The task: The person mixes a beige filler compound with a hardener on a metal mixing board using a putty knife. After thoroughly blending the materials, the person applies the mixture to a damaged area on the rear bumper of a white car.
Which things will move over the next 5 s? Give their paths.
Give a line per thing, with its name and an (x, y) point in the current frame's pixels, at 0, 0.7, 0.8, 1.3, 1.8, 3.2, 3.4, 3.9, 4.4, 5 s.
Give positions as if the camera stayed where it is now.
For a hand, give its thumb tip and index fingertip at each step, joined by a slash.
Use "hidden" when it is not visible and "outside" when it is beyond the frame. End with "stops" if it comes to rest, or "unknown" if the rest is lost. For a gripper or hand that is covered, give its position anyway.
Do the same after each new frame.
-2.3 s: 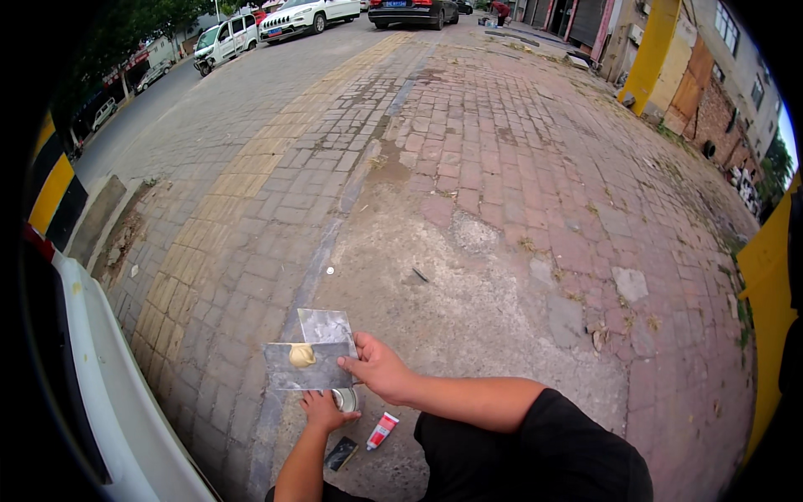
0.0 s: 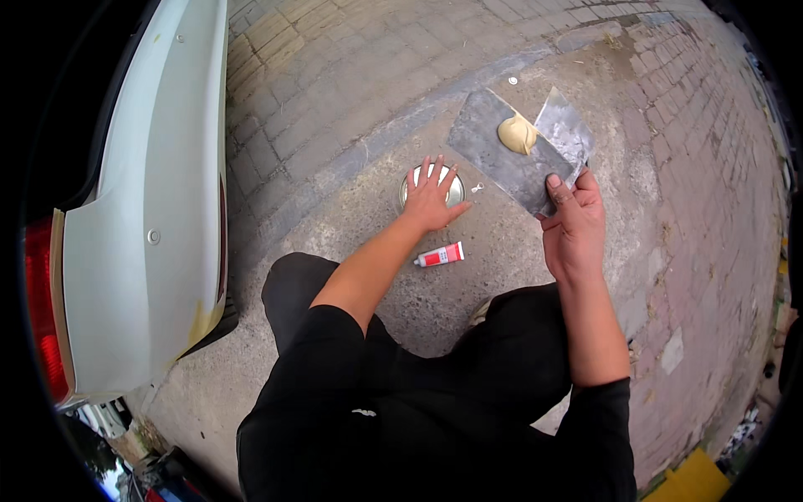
metal mixing board: (512, 153) (441, 143) (445, 144) (446, 145) (435, 160) (437, 202) stops
flat metal putty scraper: (565, 131) (486, 120) (481, 117) (480, 121) (460, 157) (453, 204) stops
red and white hardener tube: (440, 255) (440, 255) (440, 255) (432, 271) (444, 243) (412, 215) (405, 215) (403, 222) (397, 221) (397, 220)
left hand: (461, 203)/(444, 167) (418, 260)/(409, 243) (427, 261)/(424, 242) (414, 273)/(415, 262) (413, 240)/(430, 238) (392, 199)/(409, 200) (407, 188)/(402, 193) (419, 191)/(407, 196) (412, 191)/(404, 205) (412, 193)/(405, 206)
right hand: (554, 177)/(556, 154) (475, 162)/(478, 142) (471, 160)/(474, 144) (468, 160)/(472, 147) (446, 175)/(454, 175) (419, 198)/(404, 207) (417, 200)/(407, 215) (421, 203)/(400, 216) stops

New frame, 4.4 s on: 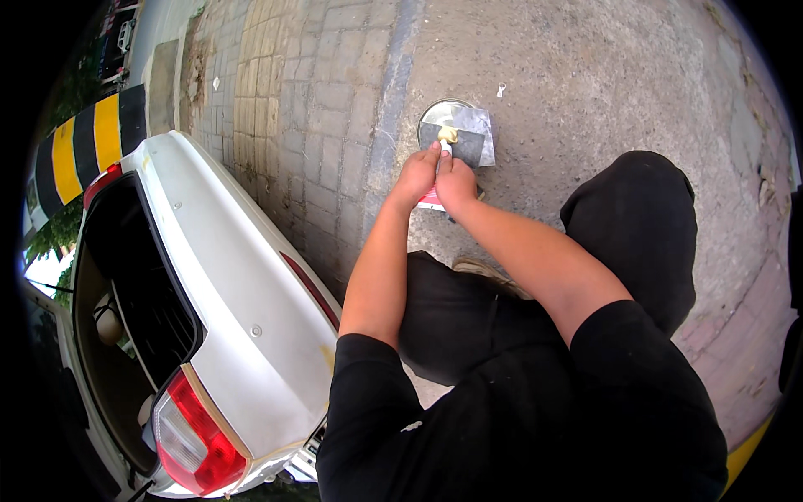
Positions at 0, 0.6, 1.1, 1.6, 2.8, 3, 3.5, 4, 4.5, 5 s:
metal mixing board: (453, 143) (453, 143) (453, 143) (453, 143) (453, 143) (453, 143) (448, 141) (462, 131) (331, 121) (304, 186)
flat metal putty scraper: (478, 129) (478, 129) (478, 129) (478, 129) (478, 129) (478, 129) (476, 121) (486, 105) (375, 55) (385, 53)
red and white hardener tube: (435, 183) (436, 182) (435, 183) (435, 183) (435, 184) (433, 175) (409, 149) (419, 149) (423, 183) (423, 183)
left hand: (436, 145)/(443, 159) (437, 145)/(445, 159) (436, 144)/(442, 160) (436, 145)/(441, 161) (434, 144)/(437, 159) (429, 138)/(434, 154) (394, 116)/(408, 129) (408, 119)/(419, 129) (393, 104)/(403, 116) (290, 193)/(323, 153)
right hand: (445, 151)/(442, 171) (445, 151)/(443, 170) (445, 152)/(442, 170) (445, 152)/(442, 170) (443, 152)/(438, 169) (447, 147)/(445, 164) (472, 136)/(497, 129) (488, 122)/(496, 114) (397, 95)/(387, 72) (415, 79)/(396, 41)

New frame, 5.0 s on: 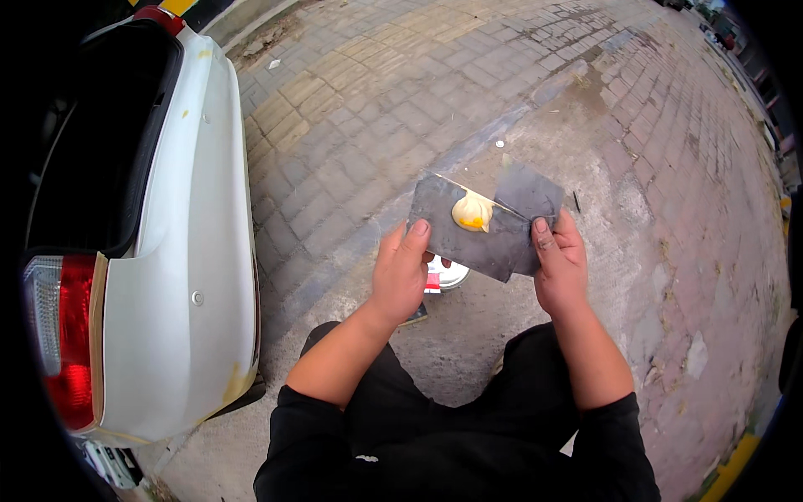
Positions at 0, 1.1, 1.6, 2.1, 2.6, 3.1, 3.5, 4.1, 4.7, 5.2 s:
metal mixing board: (469, 228) (466, 227) (437, 221) (436, 223) (444, 230) (447, 240) (446, 239) (436, 246) (455, 314) (503, 325)
flat metal putty scraper: (529, 201) (551, 195) (480, 245) (482, 244) (485, 243) (492, 243) (484, 253) (492, 275) (506, 322) (556, 250)
left hand: (418, 220)/(449, 216) (411, 236)/(436, 211) (409, 245)/(421, 245) (413, 246)/(426, 249) (425, 259)/(433, 246) (430, 267)/(437, 251) (427, 271)/(433, 255) (403, 266)/(413, 247) (406, 273)/(455, 251) (482, 280)/(511, 276)
right hand: (536, 223)/(531, 198) (547, 219)/(550, 199) (494, 274)/(481, 243) (497, 269)/(487, 241) (504, 267)/(493, 237) (511, 263)/(502, 238) (505, 274)/(497, 249) (501, 298)/(490, 283) (496, 348)/(492, 351) (577, 243)/(538, 225)

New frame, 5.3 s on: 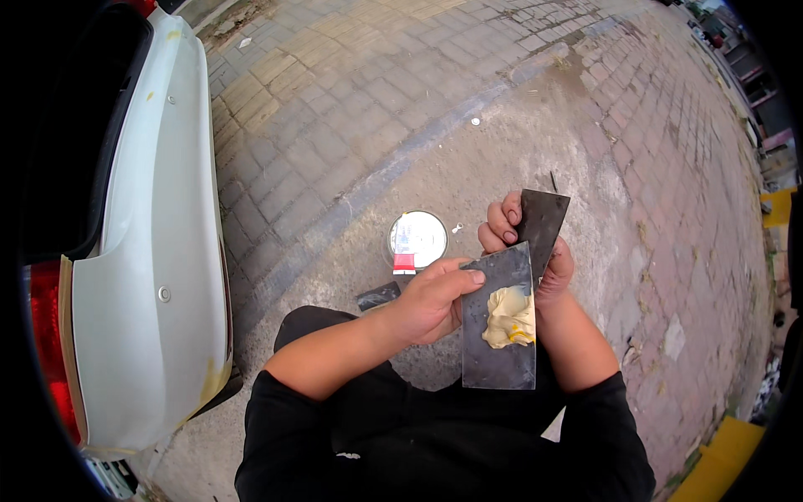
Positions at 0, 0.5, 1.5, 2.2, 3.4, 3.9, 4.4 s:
metal mixing board: (499, 319) (497, 315) (450, 227) (474, 240) (418, 211) (426, 213) (426, 216)
flat metal putty scraper: (541, 228) (526, 217) (484, 210) (563, 216) (464, 236) (467, 231) (466, 227)
left hand: (477, 275)/(504, 270) (472, 269)/(500, 267) (452, 259)/(448, 224) (420, 223)/(448, 202) (393, 242)/(406, 236) (401, 242)/(411, 226) (403, 243)/(410, 221)
right hand: (567, 242)/(517, 222) (556, 231)/(508, 214) (489, 209)/(483, 184) (517, 246)/(565, 195) (483, 262)/(469, 236) (487, 258)/(475, 229) (485, 252)/(479, 223)

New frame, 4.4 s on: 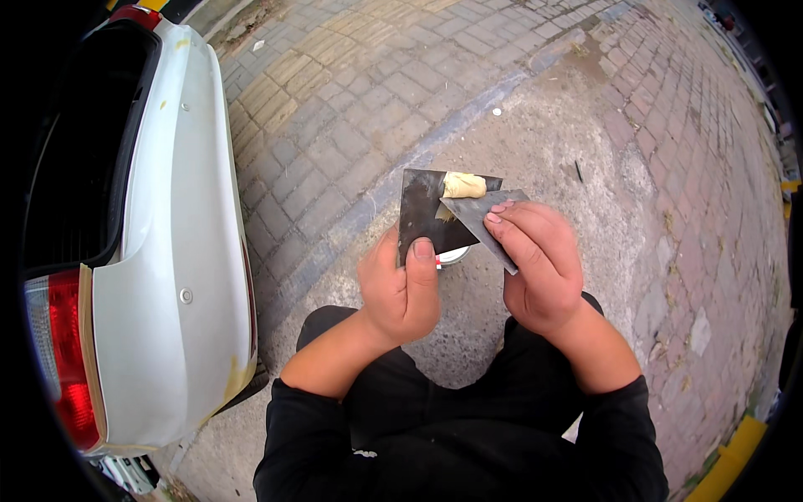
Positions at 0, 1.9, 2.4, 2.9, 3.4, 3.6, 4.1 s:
metal mixing board: (444, 212) (427, 213) (450, 291) (428, 257) (448, 241) (472, 242) (486, 237)
flat metal putty scraper: (486, 222) (477, 241) (496, 342) (534, 251) (503, 227) (512, 222) (599, 192)
left hand: (420, 241)/(428, 218) (400, 235)/(411, 241) (399, 260)/(453, 231) (341, 231)/(388, 191) (444, 276)/(440, 236) (474, 273)/(473, 239) (430, 218)/(458, 192)
right hand: (506, 248)/(498, 219) (494, 270)/(482, 243) (490, 362)/(487, 379) (525, 255)/(534, 234) (519, 222)/(505, 200) (518, 222)/(507, 197) (588, 220)/(624, 181)

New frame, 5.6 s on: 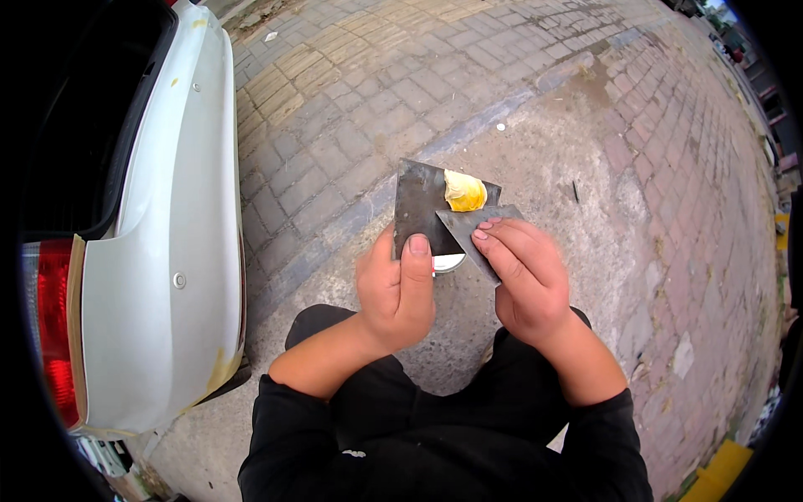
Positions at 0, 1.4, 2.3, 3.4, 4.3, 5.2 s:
metal mixing board: (439, 207) (445, 214) (448, 220) (454, 301) (458, 243) (508, 261)
flat metal putty scraper: (479, 236) (495, 225) (477, 237) (504, 343) (507, 238) (595, 251)
left hand: (416, 240)/(431, 226) (423, 245)/(434, 230) (429, 251)/(437, 237) (409, 260)/(464, 242) (449, 279)/(445, 245) (459, 241)/(487, 219)
right hand: (497, 265)/(484, 236) (507, 253)/(500, 226) (507, 258)/(495, 230) (494, 359)/(494, 372) (525, 234)/(514, 217) (535, 277)/(573, 224)

